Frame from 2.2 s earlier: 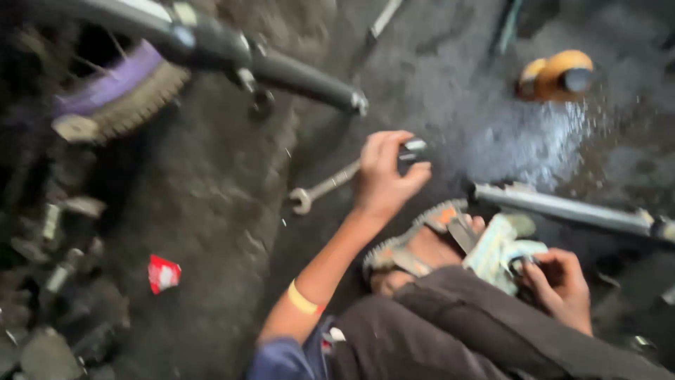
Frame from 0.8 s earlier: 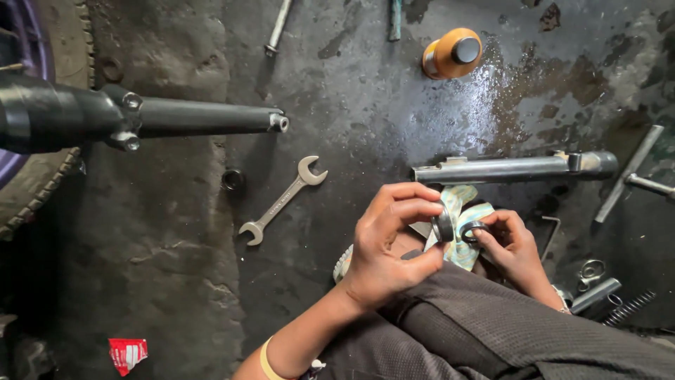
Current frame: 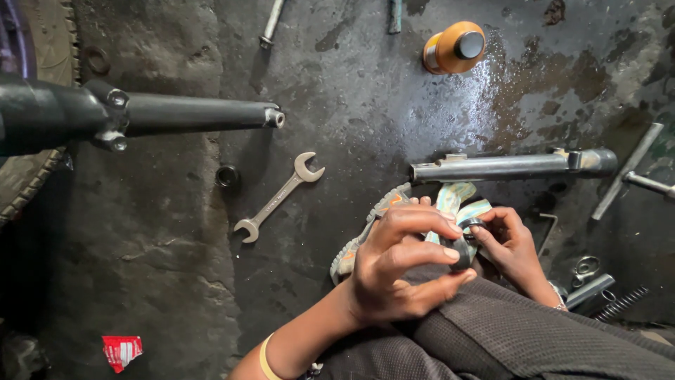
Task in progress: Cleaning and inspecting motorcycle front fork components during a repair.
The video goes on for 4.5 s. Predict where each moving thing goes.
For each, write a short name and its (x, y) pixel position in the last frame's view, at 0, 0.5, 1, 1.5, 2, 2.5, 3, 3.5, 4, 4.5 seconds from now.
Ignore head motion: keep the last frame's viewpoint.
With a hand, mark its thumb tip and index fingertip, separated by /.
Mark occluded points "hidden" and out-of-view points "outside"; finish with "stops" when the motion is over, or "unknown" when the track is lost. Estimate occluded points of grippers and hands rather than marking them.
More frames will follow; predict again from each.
black rubber seal ring: (460, 254) (465, 266) (454, 267) (334, 165) stops
black rubber seal ring: (227, 175) (227, 175) (227, 175) (274, 181) (318, 187) (620, 181) outside outside outside outside
black fork oil seal: (471, 229) (474, 232) (477, 233) (465, 231) (468, 231) (510, 226) outside outside (653, 221) outside
left hand: (468, 277)/(448, 255) (456, 268)/(450, 274) (453, 267)/(468, 289) (261, 180)/(242, 164) (336, 197)/(312, 166) (560, 193)/(565, 147) (652, 245)/outside (652, 246)/(663, 213) (635, 243)/outside (622, 243)/(631, 175)
right hand: (477, 231)/(484, 220) (479, 233)/(487, 223) (481, 234)/(489, 223) (474, 232)/(479, 221) (474, 232)/(480, 222) (520, 229)/(529, 217) outside outside (601, 241)/(621, 183) (604, 242)/(659, 199)

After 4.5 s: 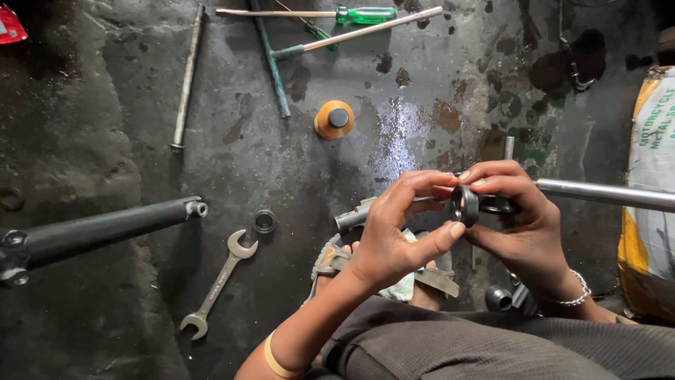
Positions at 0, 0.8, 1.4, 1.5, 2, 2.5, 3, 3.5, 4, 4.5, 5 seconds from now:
black rubber seal ring: (464, 206) (458, 206) (457, 203) (452, 201) (355, 203) (299, 204) stops
black fork oil seal: (498, 205) (490, 209) (489, 207) (488, 202) (492, 205) (520, 246) (450, 232) (482, 233) (506, 238) (484, 234) (465, 231)
striped cleaning cloth: (401, 287) (401, 287) (401, 287) (401, 287) (401, 287) (442, 283) (460, 230) (461, 231) (472, 237) (476, 240) (460, 229)
left hand: (456, 229)/(449, 179) (461, 235)/(446, 181) (458, 229)/(449, 188) (448, 224)/(438, 185) (329, 224)/(331, 199) (418, 263)/(418, 247) (438, 205)/(439, 199) (442, 247)/(436, 211) (441, 245)/(439, 218) (454, 255)/(441, 226) (459, 252)/(430, 220)
right hand: (459, 229)/(475, 190) (459, 234)/(466, 190) (459, 236)/(467, 190) (470, 229)/(470, 180) (494, 231)/(512, 171) (508, 282)/(552, 210) (440, 255)/(470, 223) (486, 255)/(506, 210) (513, 264)/(525, 217) (517, 239)/(493, 217) (489, 243)/(474, 217)

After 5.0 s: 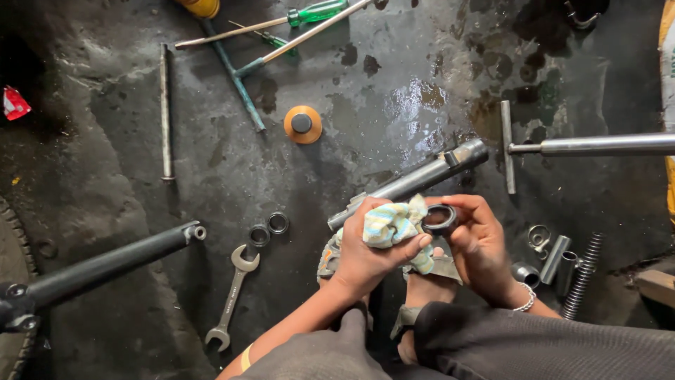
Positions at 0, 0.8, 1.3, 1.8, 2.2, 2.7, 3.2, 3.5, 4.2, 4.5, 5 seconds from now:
black fork oil seal: (438, 217) (438, 223) (435, 228) (429, 222) (425, 226) (425, 231) (425, 231) (425, 231) (408, 209) (415, 214) (429, 224)
striped cleaning cloth: (394, 225) (388, 225) (384, 223) (384, 218) (388, 223) (394, 227) (395, 226) (394, 226) (387, 207) (401, 205) (379, 213)
left hand: (428, 242)/(397, 214) (413, 234)/(393, 212) (405, 232)/(386, 208) (416, 241)/(388, 204) (417, 243)/(386, 213) (419, 247)/(401, 211) (419, 249)/(405, 218) (418, 248)/(404, 215) (408, 228)/(399, 205) (392, 201)/(391, 173) (362, 176)/(372, 178)
right hand: (461, 226)/(447, 201) (460, 238)/(445, 205) (450, 247)/(448, 209) (446, 240)/(437, 204) (439, 223)/(430, 208) (436, 228)/(428, 218) (433, 226)/(423, 219) (435, 226)/(424, 218) (418, 204)/(409, 196) (409, 209)/(411, 190) (442, 230)/(442, 206)

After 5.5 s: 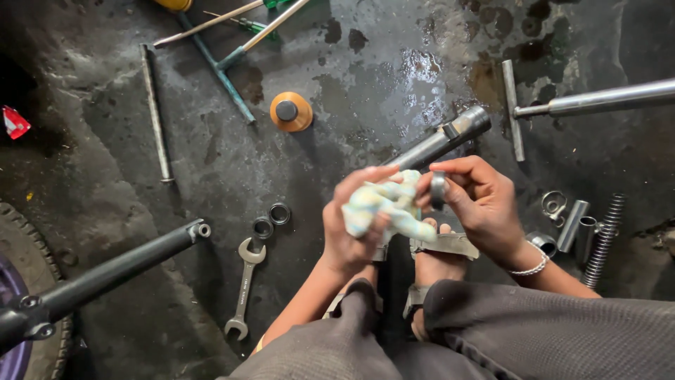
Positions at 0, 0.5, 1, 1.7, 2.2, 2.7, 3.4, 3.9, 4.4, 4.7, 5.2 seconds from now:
black fork oil seal: (438, 190) (414, 249) (447, 229) (429, 219) (422, 223) (425, 231) (421, 237) (424, 237) (426, 239) (425, 238) (430, 214)
striped cleaning cloth: (385, 206) (383, 201) (381, 234) (381, 221) (377, 226) (377, 223) (378, 211) (386, 206) (383, 226) (386, 259) (406, 225)
left hand: (379, 201)/(374, 167) (393, 185)/(385, 159) (408, 235)/(398, 233) (427, 242)/(424, 230) (416, 235)/(417, 231) (412, 243)/(417, 235) (410, 245)/(410, 240) (413, 246)/(414, 240) (416, 243)/(414, 244) (417, 239)/(411, 247) (407, 193)/(419, 188)
right hand: (437, 188)/(430, 173) (421, 236)/(417, 222) (442, 221)/(440, 206) (431, 212)/(431, 197) (427, 214)/(429, 200) (426, 224)/(428, 211) (428, 232)/(424, 219) (430, 230)/(427, 218) (425, 230)/(425, 217) (427, 226)/(424, 215) (406, 234)/(401, 217)

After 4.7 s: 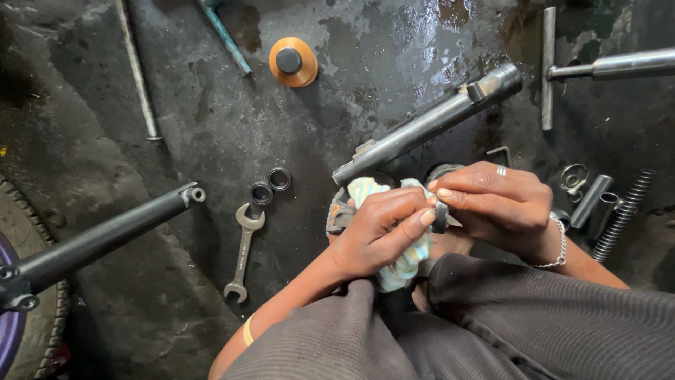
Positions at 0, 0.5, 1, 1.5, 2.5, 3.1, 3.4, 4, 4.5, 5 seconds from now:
black fork oil seal: (440, 215) (446, 189) (452, 166) (456, 147) hidden hidden (436, 149) (422, 153) (414, 166) (420, 163)
striped cleaning cloth: (395, 237) (419, 200) (401, 203) (403, 204) (377, 138) (387, 200) (366, 191) (391, 197) (397, 188) (392, 203)
left hand: (431, 216)/(424, 225) (422, 165)/(435, 160) (384, 140)/(401, 159) (385, 176)/(389, 172) (436, 190)/(435, 149) (361, 139)/(382, 172) (359, 150)/(388, 146) (394, 165)/(402, 149) (406, 194)/(392, 176) (392, 160)/(383, 144)
right hand: (442, 202)/(441, 191) (417, 210)/(414, 191) (418, 229)/(406, 213) (451, 143)/(445, 121) (418, 186)/(402, 163) (397, 229)/(389, 196) (424, 179)/(438, 135) (415, 173)/(443, 115) (418, 179)/(416, 169) (423, 183)/(423, 143)

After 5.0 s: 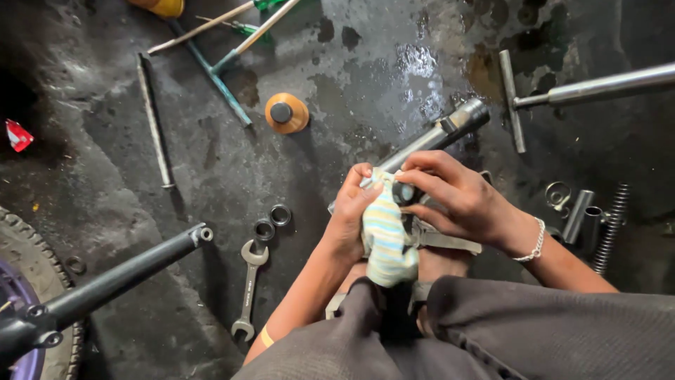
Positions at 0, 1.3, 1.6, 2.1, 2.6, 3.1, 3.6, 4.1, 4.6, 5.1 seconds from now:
black fork oil seal: (405, 192) hidden (418, 216) (475, 140) (437, 165) (403, 187) (411, 159) (414, 168) (469, 151) (606, 172)
striped cleaning cloth: (387, 230) (390, 222) (374, 218) (398, 222) (454, 155) (386, 210) (405, 180) (399, 195) (405, 197) (431, 168)
left hand: (383, 191)/(375, 178) (394, 203)/(392, 193) (342, 184)/(358, 184) (415, 225)/(414, 211) (437, 169)/(457, 157) (384, 141)/(388, 147) (408, 181)/(408, 147) (403, 186)/(397, 160) (406, 182)/(389, 172) (405, 193)/(423, 155)
right hand: (410, 210)/(404, 175) (412, 225)/(406, 199) (419, 220)/(409, 202) (486, 134)/(469, 134) (407, 167)/(400, 167) (395, 198)/(406, 200) (412, 166)/(419, 183) (415, 172)/(420, 161) (474, 156)/(480, 144) (610, 166)/(600, 149)

